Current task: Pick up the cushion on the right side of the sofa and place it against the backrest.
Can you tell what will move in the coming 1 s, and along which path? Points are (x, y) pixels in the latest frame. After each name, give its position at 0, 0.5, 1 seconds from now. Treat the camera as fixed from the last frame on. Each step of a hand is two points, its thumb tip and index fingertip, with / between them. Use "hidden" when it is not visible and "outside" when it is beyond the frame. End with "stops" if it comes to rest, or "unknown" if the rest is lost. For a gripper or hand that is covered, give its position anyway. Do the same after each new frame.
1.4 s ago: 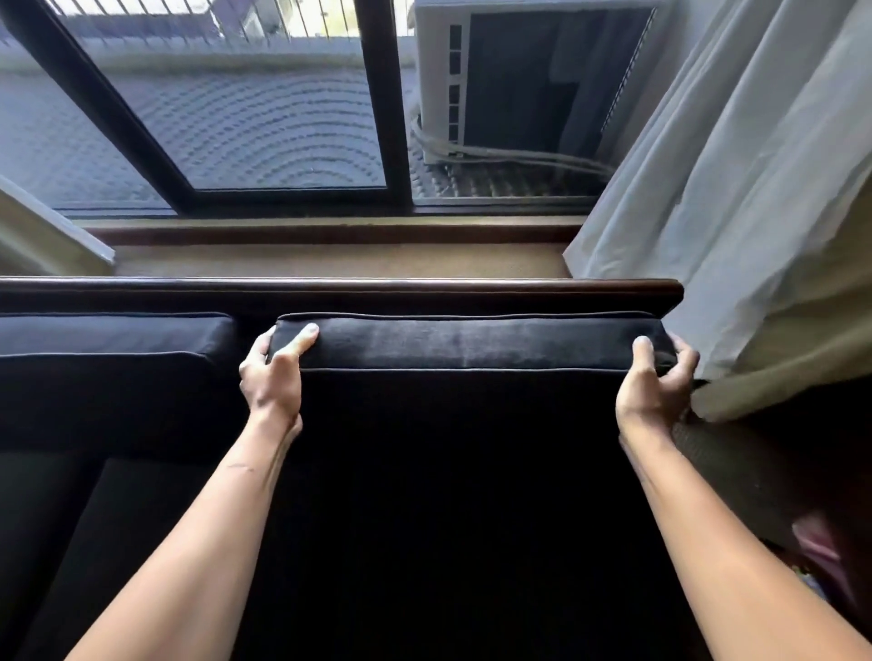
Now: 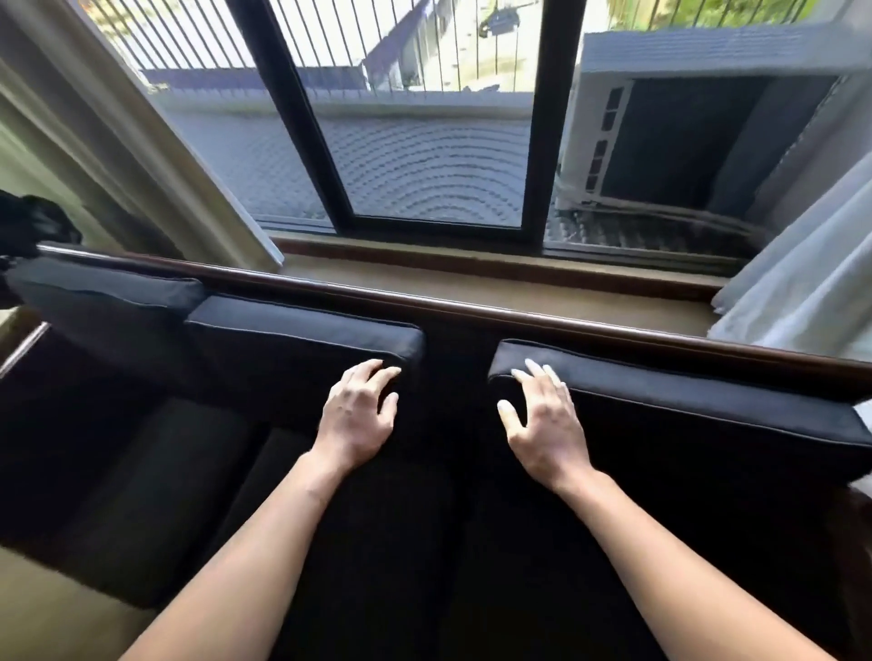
dark grey back cushion: (302, 358) (328, 359) (326, 376)
left hand: (392, 398)/(394, 371) (253, 348)/(271, 298) (243, 378)/(263, 319)
right hand: (504, 404)/(516, 372) (345, 369)/(385, 319) (345, 399)/(382, 346)

